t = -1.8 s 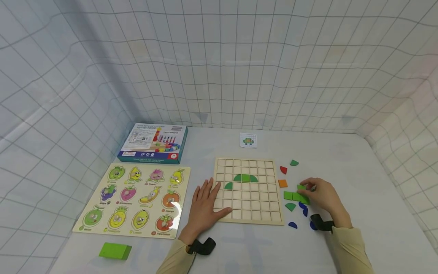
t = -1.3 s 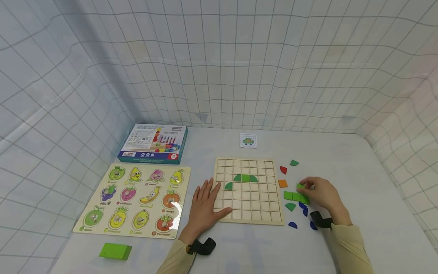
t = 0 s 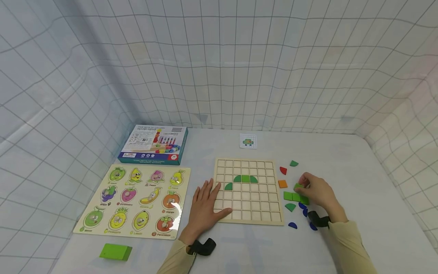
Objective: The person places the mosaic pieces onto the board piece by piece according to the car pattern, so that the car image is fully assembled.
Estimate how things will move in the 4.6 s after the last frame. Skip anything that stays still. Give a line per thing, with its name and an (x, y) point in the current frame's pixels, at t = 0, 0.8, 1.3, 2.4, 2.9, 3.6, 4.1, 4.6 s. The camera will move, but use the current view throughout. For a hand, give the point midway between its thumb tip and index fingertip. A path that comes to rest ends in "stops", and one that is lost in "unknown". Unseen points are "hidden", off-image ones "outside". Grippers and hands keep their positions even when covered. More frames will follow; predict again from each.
light green square tile: (298, 187) (273, 185) (249, 191) (236, 187) stops
right hand: (291, 189) (264, 186) (244, 192) (231, 187) (232, 186) (232, 187) (240, 190) (264, 186)

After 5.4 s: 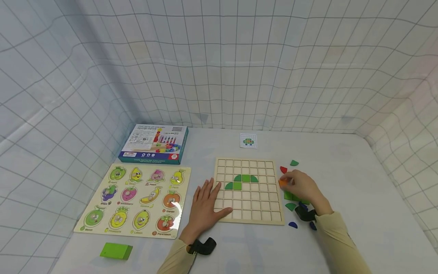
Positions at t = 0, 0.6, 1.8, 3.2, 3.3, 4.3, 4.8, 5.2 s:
orange square tile: (283, 183) (284, 183) (285, 184) (278, 182) (274, 183) (247, 185) stops
right hand: (274, 184) (275, 184) (277, 184) (268, 183) (264, 185) (239, 186) stops

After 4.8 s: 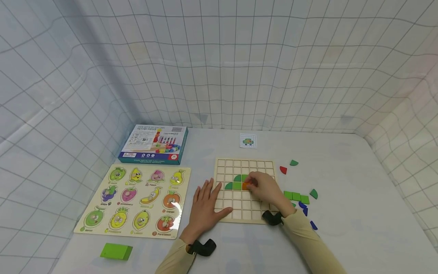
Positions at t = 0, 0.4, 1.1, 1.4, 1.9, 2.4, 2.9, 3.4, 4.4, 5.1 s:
right hand: (239, 185) (239, 186) (239, 186) (244, 187) (271, 172) (278, 171) (277, 170) (278, 172) (279, 175) (276, 168)

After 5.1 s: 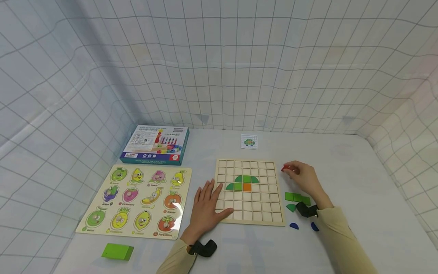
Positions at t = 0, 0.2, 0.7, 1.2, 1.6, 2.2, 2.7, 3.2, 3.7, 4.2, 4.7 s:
red quarter-circle tile: (285, 167) (283, 167) (273, 173) (262, 181) (256, 185) stops
right hand: (277, 169) (275, 169) (266, 175) (252, 182) (248, 185) (246, 186) (248, 187) (249, 187) (266, 183) (296, 186) (303, 192)

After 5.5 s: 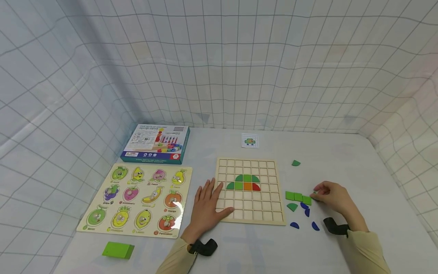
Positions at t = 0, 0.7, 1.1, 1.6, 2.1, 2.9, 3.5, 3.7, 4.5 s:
dark green quarter-circle tile: (315, 193) (315, 193) (317, 193) (313, 187) (285, 184) (265, 187) stops
right hand: (305, 194) (306, 196) (307, 196) (304, 189) (276, 186) (257, 187) stops

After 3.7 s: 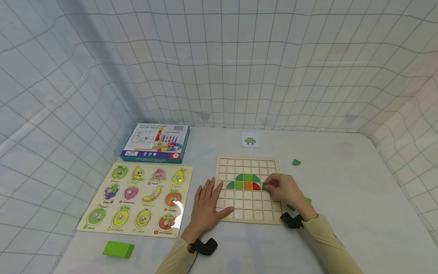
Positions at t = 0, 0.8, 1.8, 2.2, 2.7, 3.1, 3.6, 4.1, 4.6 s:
dark green quarter-circle tile: (296, 162) (296, 162) (297, 162) (297, 162) (298, 163) (298, 166) (301, 173) (301, 174) (285, 178)
right hand: (258, 186) (259, 187) (283, 168) (287, 162) (288, 165) (290, 168) (293, 175) (293, 175) (276, 180)

